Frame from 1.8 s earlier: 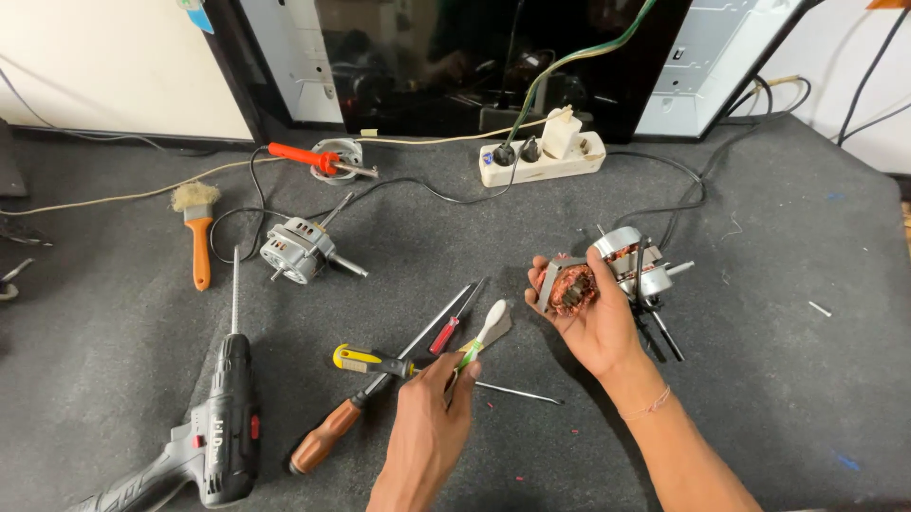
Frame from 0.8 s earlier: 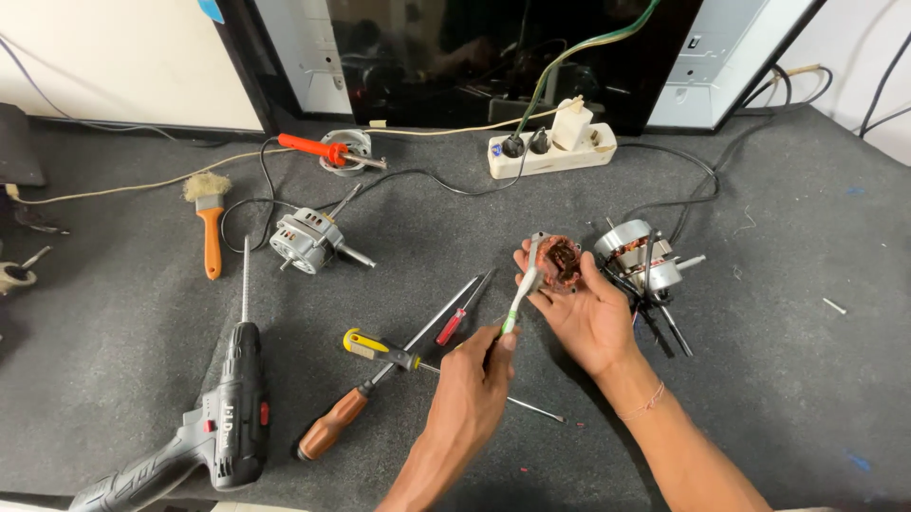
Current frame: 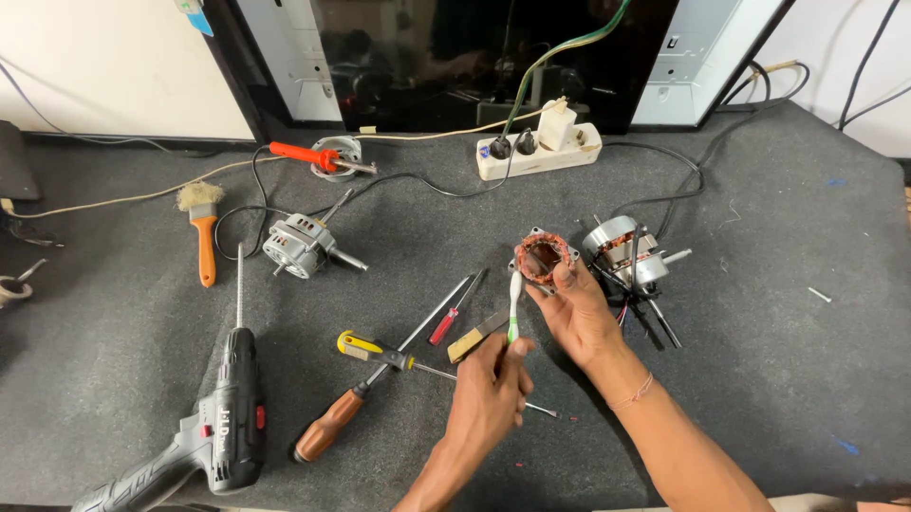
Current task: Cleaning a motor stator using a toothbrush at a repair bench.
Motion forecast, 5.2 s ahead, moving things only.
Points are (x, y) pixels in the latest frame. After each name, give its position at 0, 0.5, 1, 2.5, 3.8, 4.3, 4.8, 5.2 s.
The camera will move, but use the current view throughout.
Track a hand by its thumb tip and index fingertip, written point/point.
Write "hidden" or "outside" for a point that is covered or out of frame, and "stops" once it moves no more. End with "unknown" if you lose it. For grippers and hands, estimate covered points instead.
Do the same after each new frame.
copper-wound motor stator: (542, 259) (537, 265) (548, 261) (557, 285) (560, 316) (558, 305) (558, 327) (561, 306)
white and green toothbrush: (512, 321) (502, 302) (531, 347) (511, 381) (538, 353) (523, 355) (492, 354) (467, 358)
left hand: (524, 344)/(534, 353) (506, 320)/(525, 330) (534, 376)/(548, 389) (508, 412)/(517, 410) (538, 375)/(567, 395) (527, 385)/(542, 391) (479, 381)/(483, 367) (465, 385)/(460, 399)
right hand: (560, 276)/(542, 247) (557, 273)/(547, 252) (580, 267)/(546, 241) (600, 264)/(549, 258) (571, 291)/(556, 282) (582, 265)/(557, 271) (570, 271)/(538, 304) (581, 258)/(544, 276)

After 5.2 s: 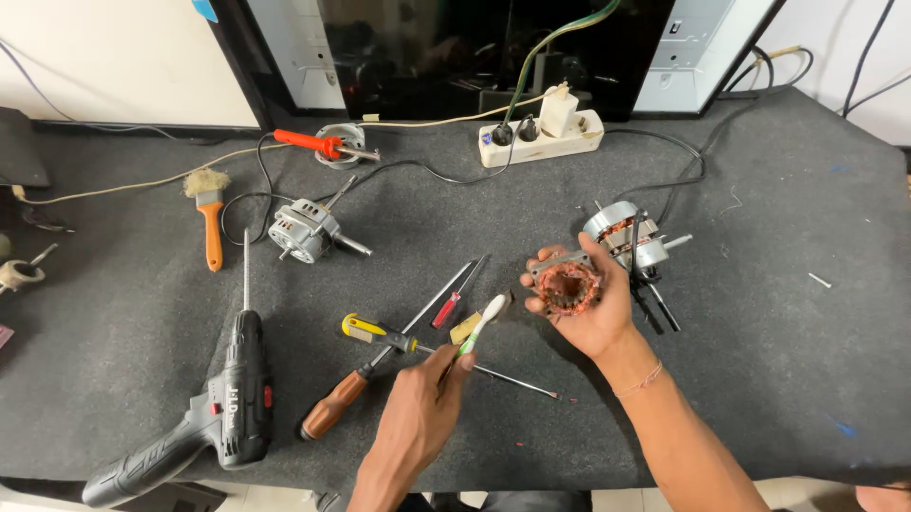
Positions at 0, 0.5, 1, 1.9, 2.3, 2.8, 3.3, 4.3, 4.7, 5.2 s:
copper-wound motor stator: (567, 284) (538, 257) (528, 265) (519, 283) (524, 272) (519, 264) (536, 266) (516, 279) (536, 266) (552, 238)
white and green toothbrush: (473, 336) (481, 337) (456, 325) (490, 336) (473, 334) (468, 340) (490, 347) (493, 331) (484, 357) (452, 332)
left hand: (470, 362)/(466, 376) (479, 361)/(482, 364) (456, 344)/(453, 348) (485, 362)/(489, 374) (466, 362)/(468, 363) (459, 363)/(450, 350) (473, 369)/(474, 354) (476, 354)/(480, 366) (463, 371)/(483, 389) (459, 353)/(457, 370)
right hand: (586, 237)/(549, 254) (562, 260)/(530, 233) (557, 277)/(519, 235) (522, 326)/(508, 248) (531, 294)/(519, 240) (524, 270)/(521, 240) (563, 242)/(526, 246) (531, 268)/(511, 251) (562, 246)/(526, 245) (582, 241)/(537, 223)

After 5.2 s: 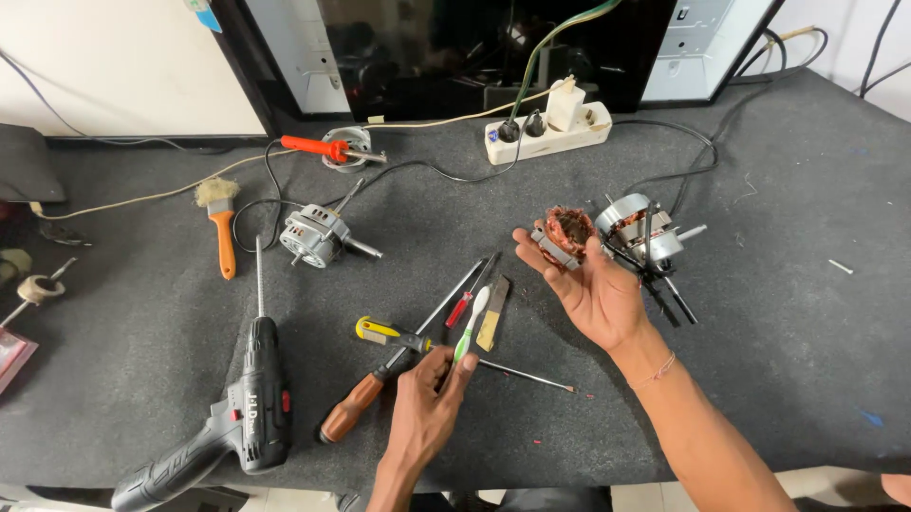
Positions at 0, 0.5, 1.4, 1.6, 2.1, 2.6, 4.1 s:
copper-wound motor stator: (564, 236) (575, 245) (592, 247) (585, 248) (583, 251) (580, 255) (552, 261)
white and green toothbrush: (467, 336) (493, 342) (499, 296) (516, 302) (515, 305) (514, 303) (502, 242)
left hand: (475, 356)/(473, 374) (500, 363)/(500, 383) (503, 319)/(519, 328) (522, 326)/(524, 334) (523, 330)/(509, 330) (520, 329)/(509, 338) (512, 266)/(516, 280)
right hand: (595, 238)/(547, 222) (616, 225)/(548, 237) (629, 222)/(563, 257) (617, 225)/(554, 258) (615, 225)/(561, 260) (611, 229)/(555, 264) (558, 283)/(532, 228)

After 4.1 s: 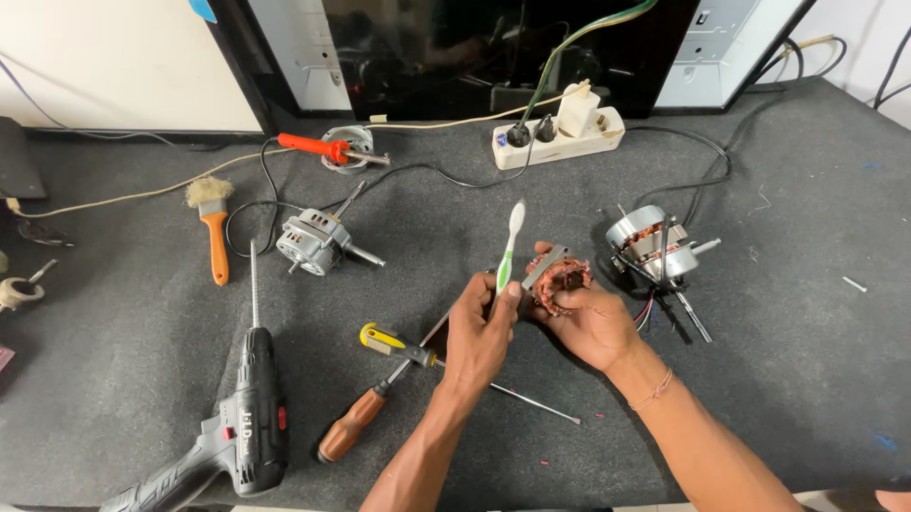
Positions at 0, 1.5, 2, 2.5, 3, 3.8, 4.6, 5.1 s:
copper-wound motor stator: (558, 280) (563, 301) (560, 303) (560, 305) (559, 307) (556, 309) (559, 308) (554, 293)
white and green toothbrush: (507, 259) (535, 281) (532, 284) (534, 286) (538, 288) (524, 279) (525, 280) (518, 280)
left hand: (516, 285)/(519, 300) (539, 305)/(537, 310) (536, 311)/(532, 314) (538, 312)/(531, 315) (536, 315)/(529, 318) (530, 306)/(526, 306) (524, 310)/(525, 315) (522, 303)/(533, 324)
right hand: (564, 305)/(537, 244) (592, 282)/(550, 265) (587, 286)/(546, 265) (585, 287)/(542, 267) (578, 291)/(533, 268) (575, 292)/(531, 271) (573, 290)/(533, 267) (569, 285)/(537, 260)

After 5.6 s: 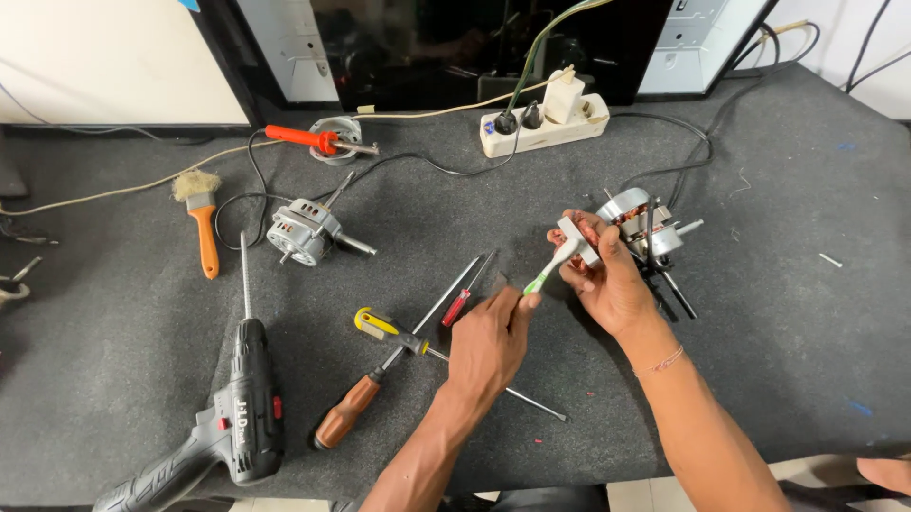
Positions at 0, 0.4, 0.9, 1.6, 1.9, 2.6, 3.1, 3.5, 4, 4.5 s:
copper-wound motor stator: (576, 243) (574, 245) (575, 250) (580, 252) (590, 253) (595, 255) (592, 267) (589, 272) (594, 254) (588, 243)
right hand: (615, 228)/(571, 215) (611, 223)/(565, 217) (608, 223)/(563, 219) (619, 217)/(565, 225) (623, 214)/(559, 228) (626, 214)/(559, 234) (614, 214)/(557, 264) (614, 216)/(560, 270) (617, 220)/(555, 233) (656, 211)/(571, 207)

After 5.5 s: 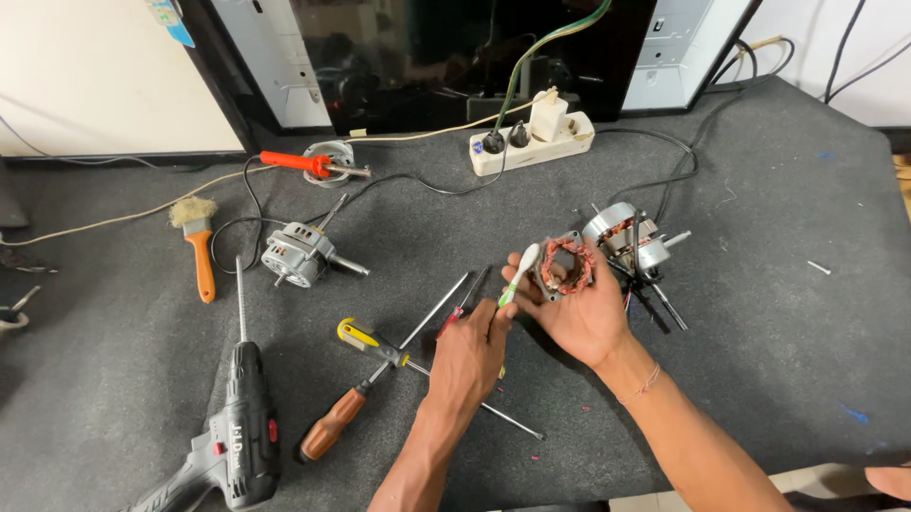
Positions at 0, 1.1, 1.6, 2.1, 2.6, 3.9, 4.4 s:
copper-wound motor stator: (564, 266) (564, 268) (581, 276) (581, 272) (583, 269) (555, 268) (557, 268)
white and green toothbrush: (512, 286) (524, 306) (507, 346) (506, 352) (508, 355) (516, 334) (514, 323)
left hand: (511, 309)/(500, 330) (527, 334)/(509, 349) (509, 372)/(503, 402) (508, 372)/(492, 400) (511, 376)/(499, 399) (525, 362)/(529, 380) (520, 348)/(537, 373)
right hand: (597, 235)/(538, 244) (588, 244)/(536, 252) (605, 251)/(547, 256) (606, 244)/(550, 249) (610, 241)/(554, 245) (595, 250)/(536, 249) (598, 256)/(551, 242)

